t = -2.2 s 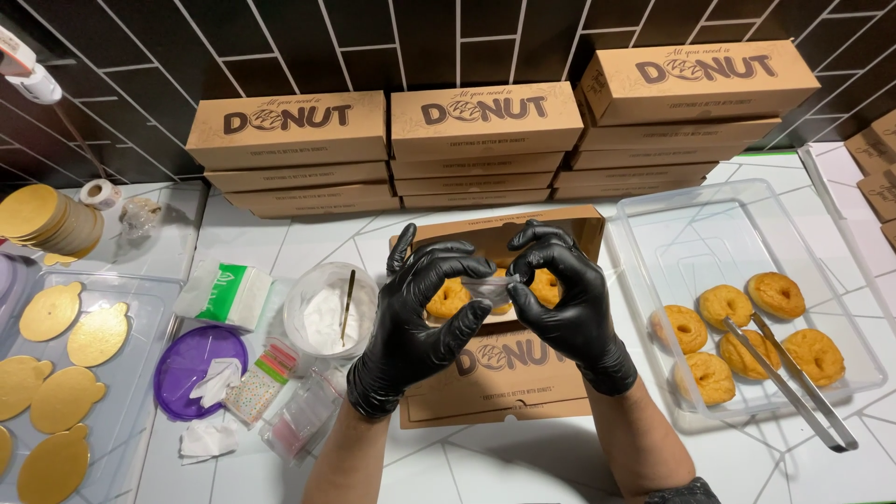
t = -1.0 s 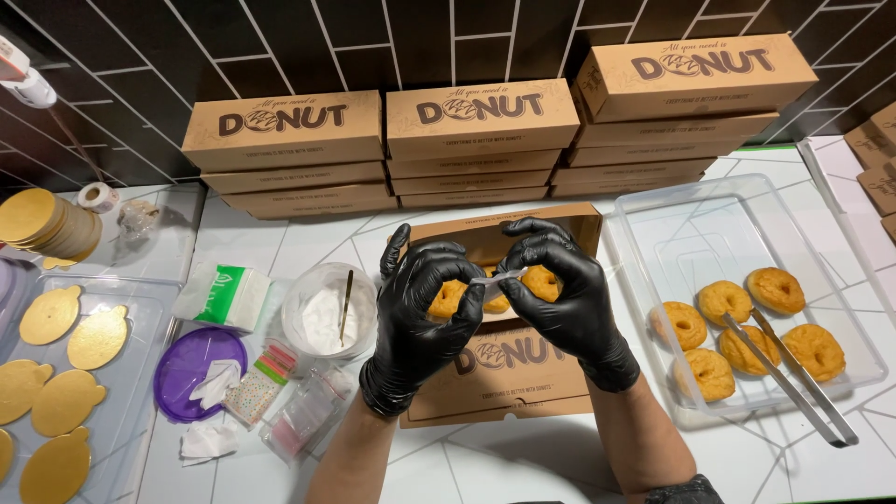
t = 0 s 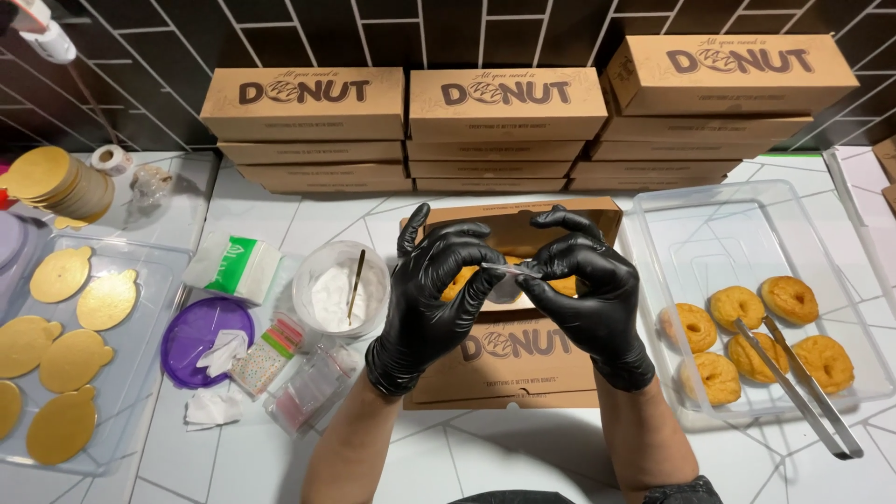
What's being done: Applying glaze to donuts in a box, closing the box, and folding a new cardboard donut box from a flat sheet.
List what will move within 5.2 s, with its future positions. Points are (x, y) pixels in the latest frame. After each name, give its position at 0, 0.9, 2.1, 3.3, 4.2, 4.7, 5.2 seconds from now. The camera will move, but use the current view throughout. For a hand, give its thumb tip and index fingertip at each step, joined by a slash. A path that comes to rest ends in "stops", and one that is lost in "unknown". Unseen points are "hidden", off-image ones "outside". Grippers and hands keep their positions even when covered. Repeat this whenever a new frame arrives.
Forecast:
small zip bag of powdered sugar: (507, 280) (489, 289) (519, 271) (472, 258) (502, 274) (503, 265) (505, 262)
white paper tissue: (223, 351) (223, 351) (255, 312) (464, 266) (499, 306) (501, 300) (500, 295)
left hand: (505, 266)/(499, 262) (489, 278)/(483, 272) (253, 309)/(244, 315) (499, 249)/(472, 272) (501, 274)/(501, 271) (504, 265)/(501, 257) (497, 258)/(493, 253)
right hand: (515, 272)/(529, 273) (504, 281)/(518, 275) (529, 259)/(538, 251) (475, 272)/(483, 247) (509, 272)/(519, 276) (512, 265)/(521, 271) (512, 262)/(516, 259)

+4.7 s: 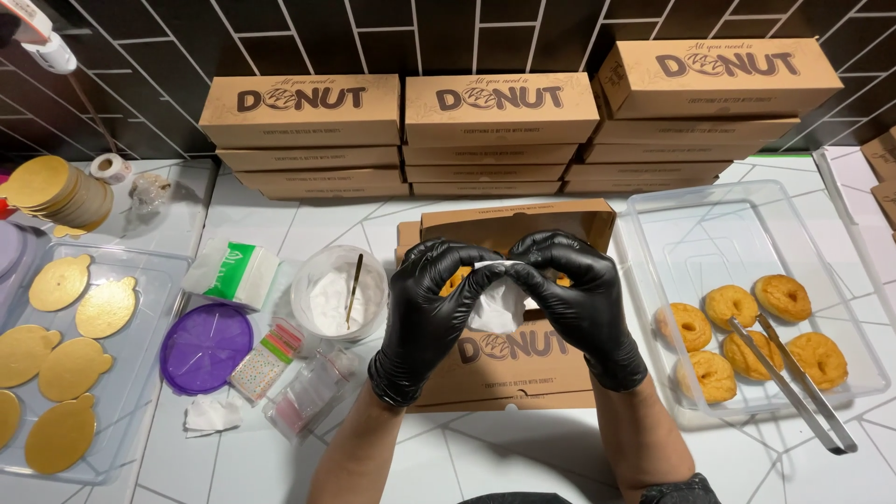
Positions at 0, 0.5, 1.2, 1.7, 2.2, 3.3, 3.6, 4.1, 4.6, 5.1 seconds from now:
small zip bag of powdered sugar: (498, 266) (501, 262) (491, 271) (485, 277) (495, 250) (499, 262) (500, 250) (484, 238) (496, 245) (501, 246)
white paper tissue: (497, 300) (496, 295) (507, 273) (525, 270) (571, 220) (516, 247) (503, 224) (543, 227) (495, 232) (520, 238)
left hand: (500, 265)/(497, 258) (493, 259)/(488, 253) (504, 288)/(516, 241) (522, 289)/(528, 285) (496, 277)/(503, 280) (506, 266)/(520, 261) (501, 262)/(514, 251) (484, 251)/(495, 243) (500, 252)/(510, 235) (503, 254)/(511, 234)
right hand: (508, 266)/(517, 272) (507, 263)/(512, 259) (531, 246)/(535, 247) (532, 243)/(539, 237) (605, 192)/(608, 185) (532, 243)/(541, 229) (535, 232)/(539, 221) (571, 217)/(572, 210) (513, 240)/(522, 217) (528, 247)/(533, 237)

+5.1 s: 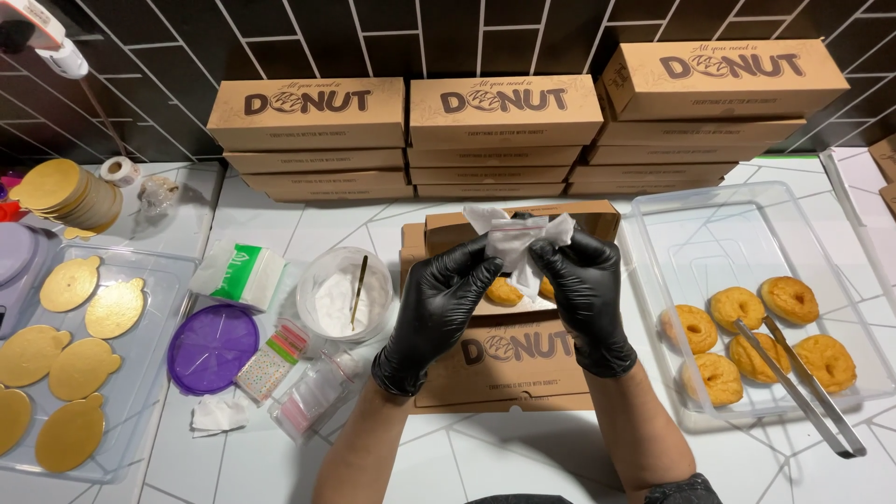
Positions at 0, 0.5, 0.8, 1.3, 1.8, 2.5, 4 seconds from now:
small zip bag of powdered sugar: (504, 246) (485, 258) (480, 256) (481, 263) (452, 260) (447, 258) (467, 254)
white paper tissue: (524, 238) (511, 269) (513, 249) (503, 264) (535, 247) (465, 302) (525, 262)
left hand: (507, 254)/(514, 234) (478, 248)/(475, 241) (461, 247)/(463, 243) (477, 253)/(475, 246) (452, 240)/(447, 231) (430, 232)/(435, 232) (463, 245)/(462, 235)
right hand: (532, 247)/(537, 238) (495, 261)/(500, 252) (512, 230)/(499, 232) (476, 276)/(478, 278) (539, 226)/(515, 214) (474, 331)/(441, 302) (487, 257)/(486, 245)

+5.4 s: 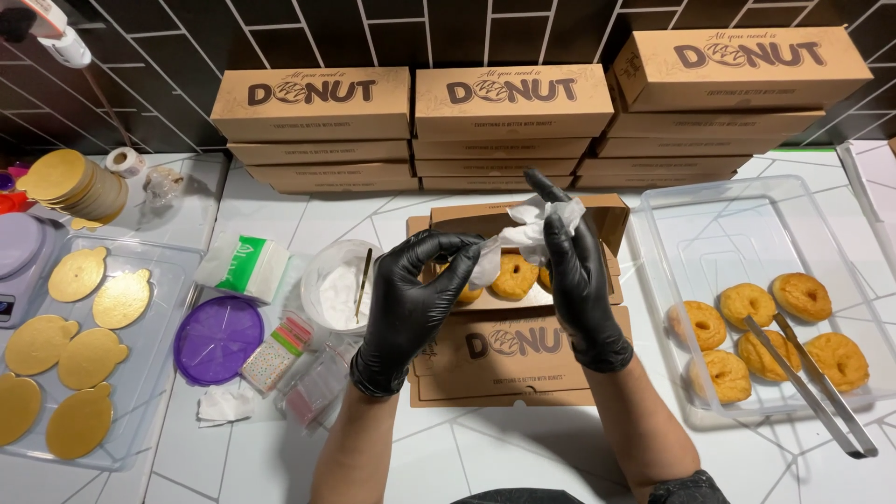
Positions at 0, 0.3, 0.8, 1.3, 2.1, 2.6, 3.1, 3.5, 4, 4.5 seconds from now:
small zip bag of powdered sugar: (484, 260) (478, 250) (457, 246) (469, 256) (463, 250) (370, 257) (331, 267) (403, 264) (505, 260) (499, 261)
white paper tissue: (540, 228) (492, 248) (507, 256) (489, 284) (479, 290) (410, 359) (343, 361) stops
left hand: (477, 246)/(480, 250) (467, 239)/(471, 236) (436, 229)/(443, 228) (460, 232)/(460, 230) (443, 224)/(445, 218) (340, 241)/(343, 234) (302, 250)/(304, 246) (387, 244)/(386, 225) (516, 251)/(509, 224) (484, 235)/(485, 227)
right hand: (544, 205)/(533, 172) (487, 276)/(470, 241) (501, 258)/(505, 263) (471, 271)/(470, 260) (457, 293)/(464, 296) (398, 351)/(409, 366) (349, 397)/(328, 353) (425, 291)/(425, 269) (511, 261)/(518, 249) (507, 250)/(508, 242)

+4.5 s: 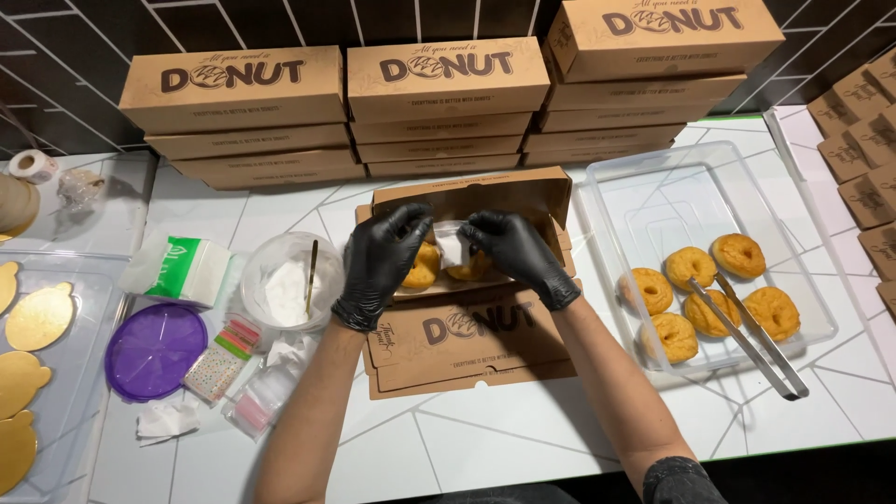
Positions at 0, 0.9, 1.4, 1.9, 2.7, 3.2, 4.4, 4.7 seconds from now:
brown cardboard donut box: (472, 237) (473, 243) (474, 242) (477, 243) (480, 255) (481, 262) (484, 270) (482, 271)
left hand: (429, 218)/(429, 210) (384, 244)/(383, 200) (379, 256)/(375, 229) (386, 251)/(381, 230) (382, 293)/(391, 252) (385, 298)/(401, 263) (395, 313)/(406, 277) (421, 303)/(408, 266)
right hand: (456, 233)/(457, 225) (538, 250)/(542, 258) (571, 222)/(565, 209) (567, 232)/(564, 219) (571, 279)/(561, 229) (567, 289)/(565, 249) (568, 295)/(569, 268) (549, 273)/(556, 261)

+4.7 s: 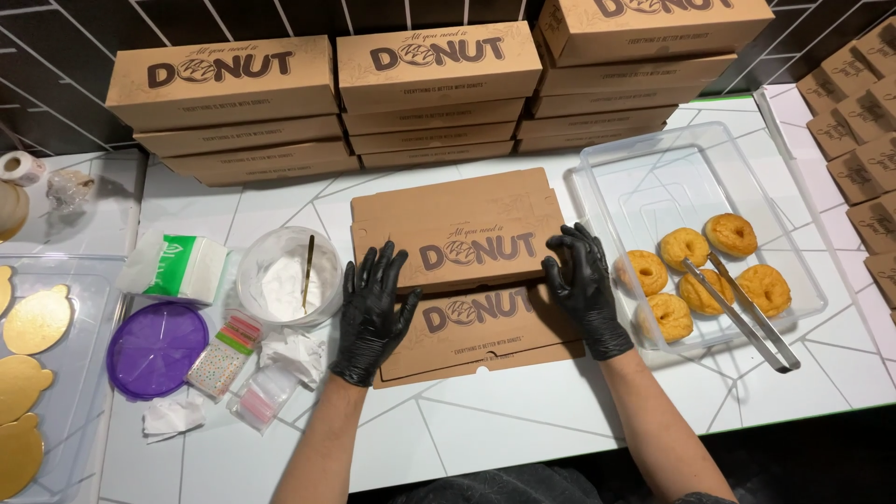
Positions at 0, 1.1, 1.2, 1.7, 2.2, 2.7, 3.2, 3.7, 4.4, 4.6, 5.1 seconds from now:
brown cardboard donut box: (479, 256) (465, 252) (469, 253) (473, 247) (473, 243) (501, 136) (446, 35) (442, 34) (437, 28) stops
left hand: (419, 289)/(405, 253) (449, 284)/(438, 236) (433, 283)/(420, 236) (423, 286)/(400, 233) (426, 283)/(404, 234) (431, 281)/(400, 245) (427, 281)/(391, 245) (430, 280)/(392, 245) (427, 282)/(391, 244) (425, 297)/(419, 259) (453, 363)/(452, 310)
right hand: (545, 256)/(551, 244) (495, 272)/(498, 229) (516, 264)/(535, 221) (553, 241)/(571, 215) (496, 255)/(489, 263) (531, 158)/(512, 163) (470, 35)/(455, 58) (466, 48)/(443, 77) (452, 172)/(447, 170) (476, 342)/(467, 284) (504, 356)/(502, 310)

